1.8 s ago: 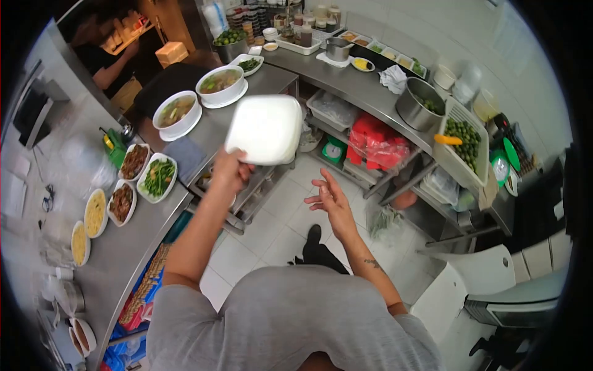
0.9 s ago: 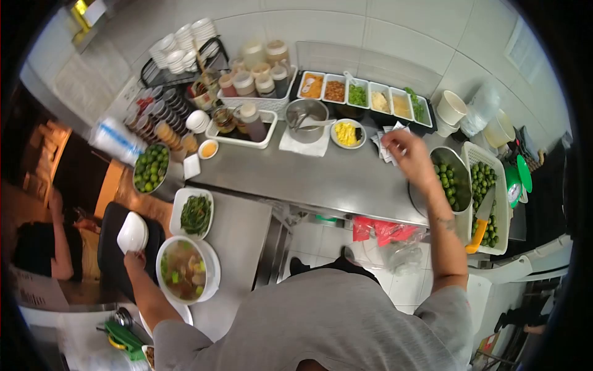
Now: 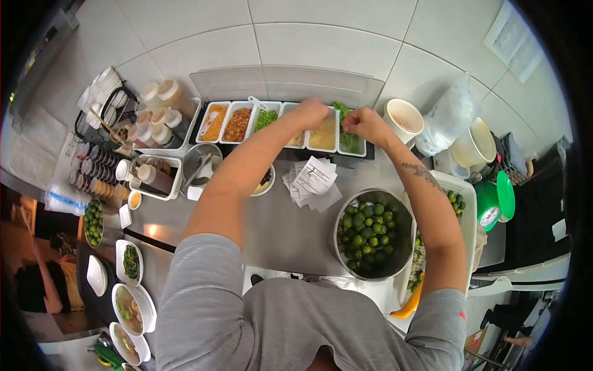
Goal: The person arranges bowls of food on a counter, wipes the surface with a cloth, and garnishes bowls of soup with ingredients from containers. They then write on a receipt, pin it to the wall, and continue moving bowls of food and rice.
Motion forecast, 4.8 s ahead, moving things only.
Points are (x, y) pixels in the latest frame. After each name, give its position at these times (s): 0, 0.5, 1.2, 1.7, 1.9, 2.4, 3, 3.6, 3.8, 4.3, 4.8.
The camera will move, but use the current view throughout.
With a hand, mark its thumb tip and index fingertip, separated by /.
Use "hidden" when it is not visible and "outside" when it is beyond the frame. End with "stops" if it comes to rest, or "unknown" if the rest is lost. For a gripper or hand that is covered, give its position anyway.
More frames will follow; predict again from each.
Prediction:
bunch of shredded ginger: hidden (320, 112) (313, 112) (257, 140) (136, 239) hidden hidden hidden hidden hidden hidden
pinch of chopped green onion: hidden hidden hidden hidden hidden hidden hidden hidden hidden (224, 122) (118, 307)
left hand: (316, 121)/(319, 120) (315, 104)/(314, 105) (301, 115)/(299, 111) (228, 161)/(229, 156) (126, 266)/(124, 256) (116, 354)/(114, 353) (186, 274)/(193, 266) (278, 132)/(278, 127) (268, 119)/(269, 117) (217, 121)/(220, 117) (118, 310)/(118, 307)
right hand: (347, 129)/(348, 125) (326, 134)/(327, 121) (330, 118)/(329, 120) (285, 117)/(276, 113) (146, 209)/(140, 205) (126, 308)/(125, 306) (215, 260)/(208, 251) (311, 252)/(305, 245) (294, 247)/(290, 241) (275, 213)/(275, 201) (170, 291)/(163, 286)

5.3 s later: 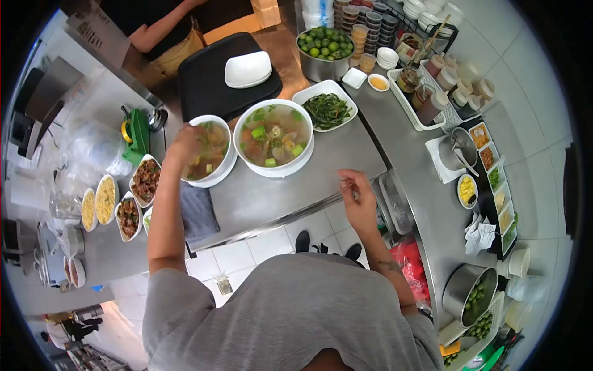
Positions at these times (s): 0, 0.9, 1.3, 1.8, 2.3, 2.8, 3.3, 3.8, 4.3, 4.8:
pinch of fried garlic: hidden hidden hidden (503, 144) (304, 111) (249, 129) hidden hidden hidden hidden
blue-gray cloth: (198, 211) (198, 211) (198, 211) (198, 211) (198, 211) (198, 211) (198, 211) (238, 203) (438, 223) (374, 173)
left hand: (195, 138)/(200, 130) (490, 167)/(494, 163) (489, 160)/(491, 159) (504, 141)/(505, 141) (306, 111)/(307, 113) (254, 121)/(258, 120) (191, 124)/(194, 116) (195, 149)/(202, 143) (308, 202)/(314, 186) (380, 194)/(385, 185)
right hand: (345, 184)/(342, 174) (459, 237)/(460, 233) (455, 238)/(455, 235) (458, 237)/(456, 234) (452, 233)/(452, 231) (449, 231)/(452, 229) (219, 237)/(210, 224) (250, 224)/(240, 213) (432, 227)/(446, 215) (383, 181)/(387, 168)

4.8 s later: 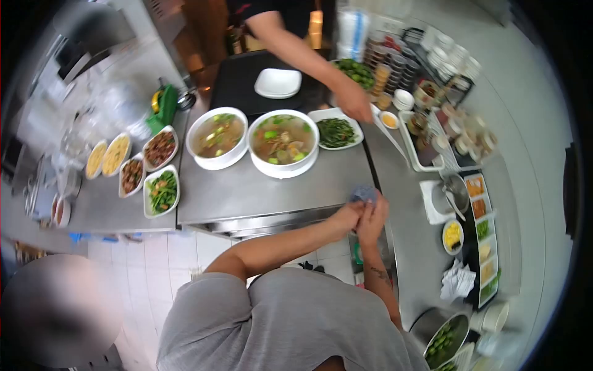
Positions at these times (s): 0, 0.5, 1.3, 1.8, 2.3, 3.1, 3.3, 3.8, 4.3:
blue-gray cloth: (363, 196) (420, 229) (423, 242) stops
long printed receipt: (389, 134) (389, 134) (363, 129) (412, 136) (455, 178) (410, 146) (404, 153) (392, 153) (513, 127)
left hand: (364, 214)/(371, 209) (222, 181)/(221, 186) (210, 207)/(219, 200) (352, 187)/(356, 178) (384, 176)/(398, 174) (374, 177)/(380, 164) (373, 178)/(380, 164) (369, 178)/(375, 164) (360, 192)/(367, 192)
right hand: (370, 202)/(376, 191) (413, 235)/(429, 228) (392, 176)/(396, 176) (404, 187)/(410, 176) (409, 198)/(399, 197) (399, 176)/(403, 162) (397, 177)/(400, 164) (392, 173)/(394, 163) (519, 133)/(515, 133)

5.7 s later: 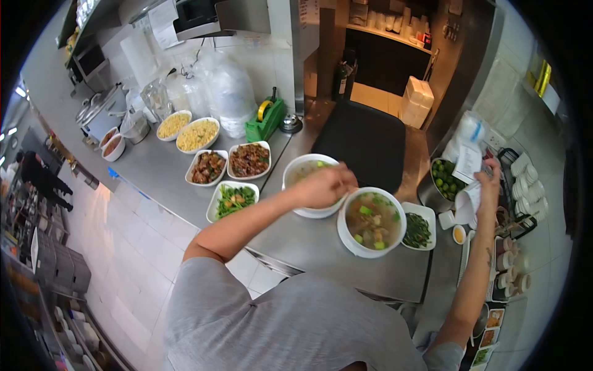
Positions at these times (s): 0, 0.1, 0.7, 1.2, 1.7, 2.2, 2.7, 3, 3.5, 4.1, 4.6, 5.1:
long printed receipt: (468, 202) (440, 187) (397, 180) (425, 282) (419, 320) (413, 313) (417, 315) (417, 313) (417, 312) (416, 312) (421, 304) (422, 303)
small order ticket: (468, 162) (438, 155) (403, 149) (458, 259) (450, 281) (454, 280) (450, 277) (446, 274) (444, 277) (444, 278) (453, 272) (456, 270)
black marker pen: hidden hidden hidden (386, 90) (438, 273) (441, 270) (436, 258) (464, 252) (451, 256) (454, 259) stops
left hand: (348, 188)/(355, 186) (312, 144)/(320, 142) (279, 93)/(273, 91) (399, 96)/(394, 91) (455, 268)/(445, 277) (451, 263)/(447, 273) (448, 253)/(443, 265) (472, 253)/(463, 257) (451, 265)/(451, 263) (454, 270)/(454, 267) (462, 259)/(456, 262) (458, 269)/(451, 273)
right hand: (479, 174)/(485, 160) (449, 161)/(447, 153) (409, 156)/(409, 147) (448, 273)/(454, 269) (442, 301)/(451, 293) (435, 287)/(434, 289) (435, 292)/(437, 290) (434, 290)/(437, 287) (433, 289)/(439, 285) (434, 289)/(438, 286) (446, 282)/(448, 281) (445, 281)/(447, 280)

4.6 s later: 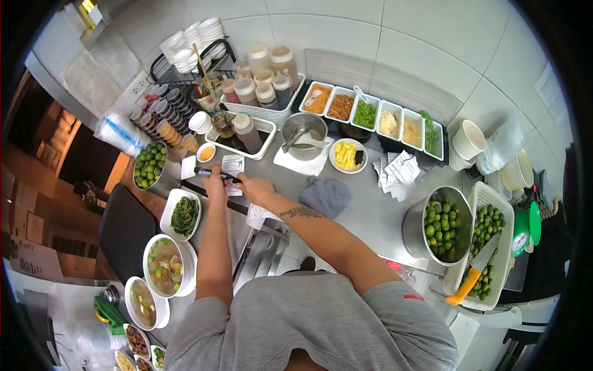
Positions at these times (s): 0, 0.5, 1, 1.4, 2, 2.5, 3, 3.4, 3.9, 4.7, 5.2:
long printed receipt: (258, 216) (260, 214) (269, 221) (356, 244) hidden hidden (363, 249) (298, 273) (245, 276) (317, 217) (398, 166)
small order ticket: (233, 173) (232, 167) (227, 179) outside outside outside stops
black marker pen: (217, 175) (221, 170) (220, 170) outside outside (320, 1) (123, 246) (104, 329) hidden hidden hidden
left hand: (218, 163)/(220, 170) (231, 164)/(234, 175) (222, 180)/(218, 179) outside outside (317, 17)/(311, 7) (126, 259)/(123, 245) (107, 333)/(105, 333) (118, 349)/(116, 343) (230, 293)/(229, 283) (231, 283)/(223, 277)
right hand: (237, 186)/(240, 179) (238, 186)/(240, 181) (241, 197)/(240, 180) (359, 222)/(366, 215) (370, 227)/(376, 221) (366, 234)/(371, 224) (370, 231)/(372, 225) (306, 266)/(301, 257) (246, 276)/(242, 258) (330, 210)/(328, 188) (409, 156)/(418, 151)

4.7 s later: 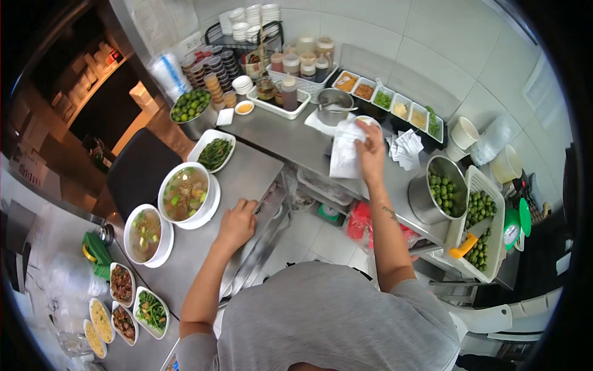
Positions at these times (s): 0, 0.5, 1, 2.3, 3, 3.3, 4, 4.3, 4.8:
blue-gray cloth: (346, 156) (346, 156) (346, 156) (346, 156) (346, 156) (346, 156) (346, 156) (342, 155) (274, 191)
long printed receipt: (347, 150) (407, 135) (395, 152) (401, 150) stops
smaller white soup bowl on plate: (145, 235) (145, 235) (145, 235) (143, 236) (135, 221) (131, 217) stops
large white soup bowl on plate: (186, 193) (186, 193) (186, 193) (178, 193) (166, 179) stops
left hand: (254, 217)/(255, 206) (253, 214)/(246, 206) (252, 215)/(246, 207) (160, 262)/(156, 260) (150, 247)/(148, 245) (147, 243)/(144, 241) (191, 238)/(191, 233) (206, 173)/(211, 175) (213, 174)/(218, 171)
right hand: (358, 143)/(359, 125) (416, 128)/(423, 125) (401, 152)/(416, 148) (208, 203)/(210, 195) (191, 192)/(192, 185) (186, 189)/(188, 183) (312, 161)/(317, 147) (340, 166)/(348, 151) (288, 180)/(274, 179)

